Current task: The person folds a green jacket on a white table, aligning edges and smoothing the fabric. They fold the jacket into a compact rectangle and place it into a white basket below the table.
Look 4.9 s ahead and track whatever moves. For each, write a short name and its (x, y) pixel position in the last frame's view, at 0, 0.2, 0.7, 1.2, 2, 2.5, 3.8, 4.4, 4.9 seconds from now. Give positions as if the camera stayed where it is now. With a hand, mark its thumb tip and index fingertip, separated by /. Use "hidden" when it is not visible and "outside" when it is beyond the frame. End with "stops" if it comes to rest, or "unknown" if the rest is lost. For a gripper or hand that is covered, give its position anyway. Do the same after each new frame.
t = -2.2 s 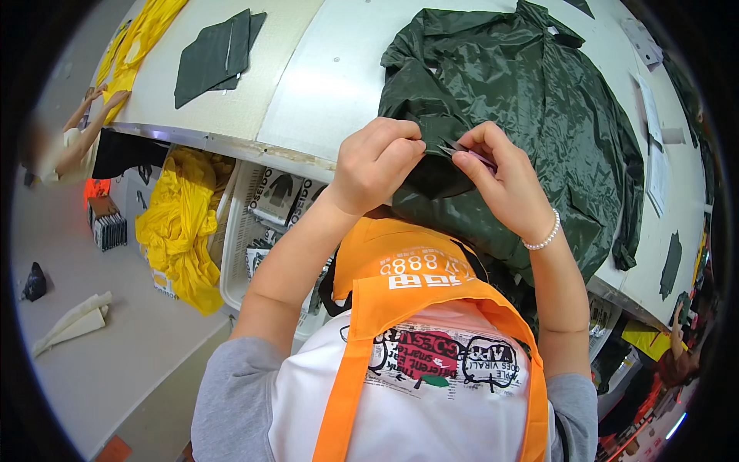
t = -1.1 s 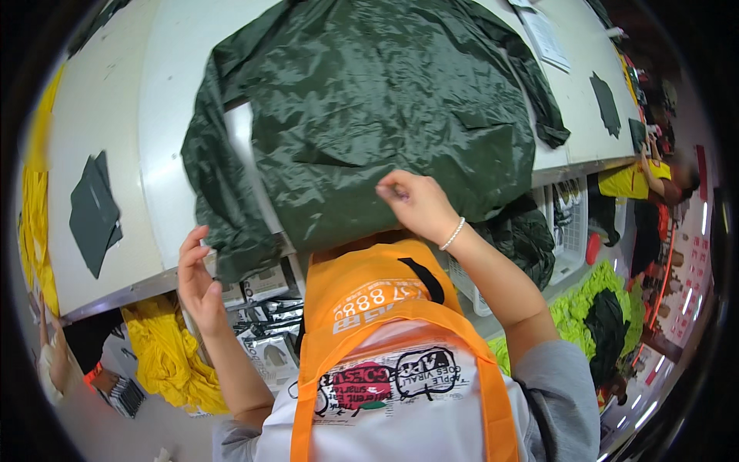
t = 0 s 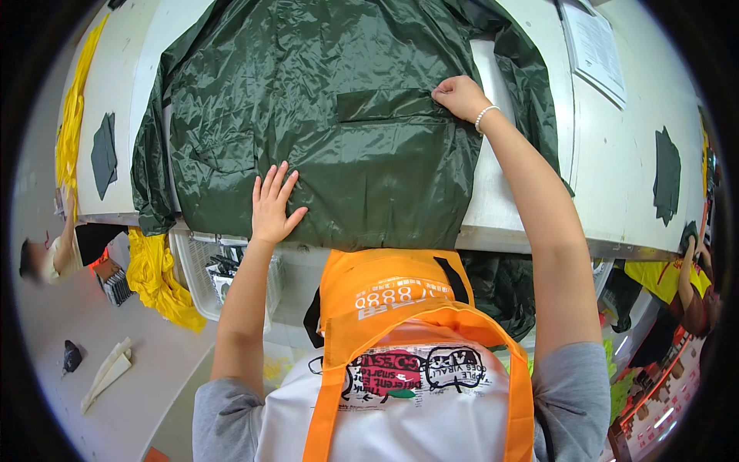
dark green jacket: (318, 115) (319, 113) (325, 100) (336, 99) (332, 99) (330, 99) (314, 97) (311, 102) (328, 109)
small thread snips: (439, 90) (445, 84) (441, 85) (467, 126) (451, 130) (451, 128) (368, 116) (350, 120) (429, 143)
left hand: (306, 207)/(296, 173) (306, 205)/(296, 171) (439, 132)/(439, 121) (437, 125)/(436, 119) (437, 123)/(435, 120) (435, 119)/(432, 115) (337, 118)/(334, 116) (336, 119)/(333, 119) (289, 194)/(286, 206)
right hand: (434, 93)/(439, 99) (433, 91)/(441, 97) (428, 91)/(438, 100) (462, 129)/(472, 123) (454, 139)/(458, 136) (454, 136)/(460, 132) (371, 123)/(375, 112) (358, 125)/(358, 119) (543, 206)/(559, 184)

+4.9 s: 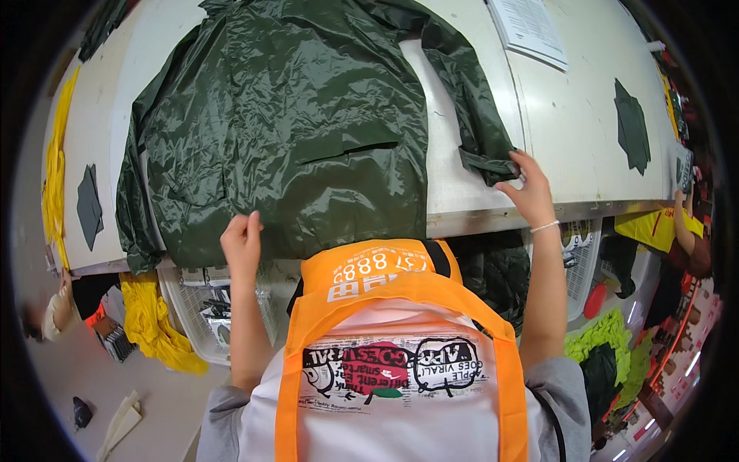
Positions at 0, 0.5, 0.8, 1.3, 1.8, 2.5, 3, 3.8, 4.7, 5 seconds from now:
dark green jacket: (283, 133) (277, 149) (276, 156) (278, 161) (271, 165) (276, 166) (273, 165) (277, 152) stops
small thread snips: (373, 142) (480, 157) (478, 167) (472, 191) (463, 180) (466, 184) (482, 201) (495, 165) (480, 192) (499, 176)
left hand: (258, 214)/(257, 227) (422, 171)/(410, 142) (412, 162)/(415, 144) (416, 160)/(412, 151) (421, 168)/(414, 162) (424, 171)/(420, 165) (425, 171)/(418, 168) (417, 179)/(411, 177) (430, 169)/(431, 155) (452, 189)/(451, 172)
right hand: (501, 179)/(512, 154) (468, 142)/(462, 154) (460, 159)/(459, 171) (460, 194)/(477, 176) (457, 186)/(471, 173) (464, 193)/(472, 179) (446, 192)/(467, 166) (462, 165)/(467, 148) (452, 184)/(462, 176) (471, 176)/(472, 178)

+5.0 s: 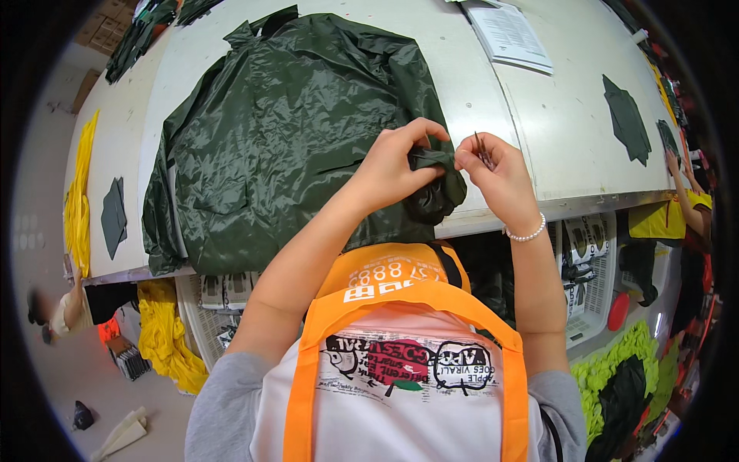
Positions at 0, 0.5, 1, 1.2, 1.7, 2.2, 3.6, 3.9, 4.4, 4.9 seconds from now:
small thread snips: (482, 152) (471, 160) (453, 157) (453, 153) (454, 157) (495, 154) (476, 159) (469, 157) (470, 156) (483, 165)
left hand: (442, 170)/(440, 156) (425, 128)/(428, 131) (433, 130)/(433, 133) (431, 127)/(432, 130) (434, 130)/(434, 135) (328, 226)/(314, 229) (440, 159)/(435, 153) (448, 166)/(443, 158) (443, 163)/(439, 157) (469, 183)/(457, 133)
right hand: (456, 155)/(458, 158) (462, 160)/(470, 156) (449, 159)/(456, 155) (450, 154)/(454, 151) (451, 159)/(457, 155) (462, 154)/(464, 142) (473, 163)/(478, 157) (468, 163)/(476, 161) (468, 162)/(475, 152) (497, 134)/(502, 136)

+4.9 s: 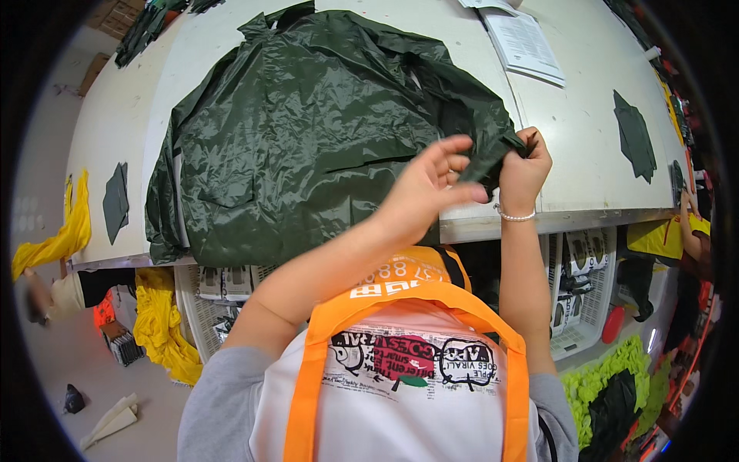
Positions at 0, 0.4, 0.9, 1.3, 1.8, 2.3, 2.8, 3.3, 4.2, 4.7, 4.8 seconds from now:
small thread snips: (493, 176) (503, 185) (517, 197) (517, 215) (496, 198) (492, 210) (478, 198) (502, 156) (469, 194) (486, 190) (486, 190)
left hand: (479, 194)/(470, 142) (393, 111)/(393, 120) (418, 161)/(418, 147) (436, 168)/(440, 161) (430, 178)/(429, 174) (416, 190)/(419, 182) (419, 183)/(423, 179) (417, 183)/(419, 176) (431, 177)/(429, 173) (425, 181)/(423, 177) (418, 170)/(414, 167)
right hand: (507, 145)/(513, 148) (457, 172)/(472, 163) (495, 180)/(511, 184) (474, 203)/(493, 181) (458, 192)/(465, 182) (456, 210)/(465, 211) (448, 199)/(456, 196) (480, 149)/(490, 138) (459, 197)/(469, 187) (458, 182)/(462, 180) (465, 213)/(471, 224)

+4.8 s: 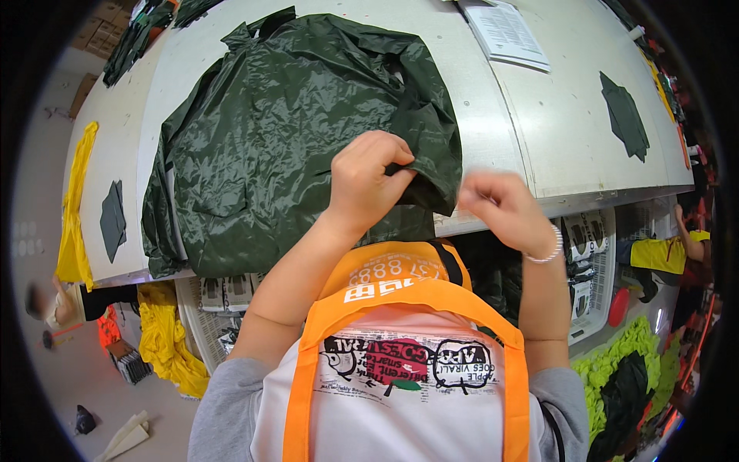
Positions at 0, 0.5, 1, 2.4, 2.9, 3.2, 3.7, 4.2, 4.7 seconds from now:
dark green jacket: (297, 141) (300, 142) (299, 142) (282, 155) (275, 156) (272, 148) (275, 179) (264, 189) (252, 187)
small thread snips: (476, 177) (471, 179) (471, 180) (551, 192) (427, 123) (354, 99) (331, 155) (353, 156) (387, 158)
left hand: (406, 163)/(401, 159) (415, 166)/(411, 163) (413, 169)/(409, 164) (254, 246)/(228, 225) (242, 173)/(220, 155) (240, 121)/(220, 107) (265, 156)/(247, 135) (305, 259)/(309, 237) (268, 288)/(272, 290)
right hand: (457, 201)/(463, 212) (446, 176)/(448, 168) (442, 176)/(447, 170) (545, 193)/(556, 170) (389, 161)/(371, 135) (357, 95)/(349, 79) (330, 152)/(322, 140) (332, 239)/(339, 244) (365, 160)/(371, 173)

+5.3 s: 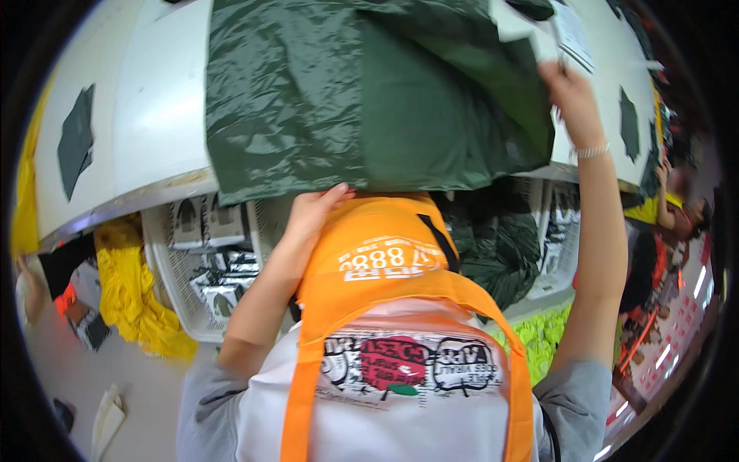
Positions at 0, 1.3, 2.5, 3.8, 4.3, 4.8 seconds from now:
dark green jacket: (358, 75) (351, 67) (399, 20) (387, 169) (586, 303) outside
small thread snips: (561, 60) (404, 258) (619, 88) (630, 85) (630, 85) hidden
left hand: (344, 186)/(347, 185) (360, 172)/(350, 156) (414, 136)/(406, 95) unknown
right hand: (539, 67)/(537, 76) (365, 133)/(364, 116) (607, 95)/(609, 87) (446, 57)/(438, 43) (586, 248)/(594, 232) unknown

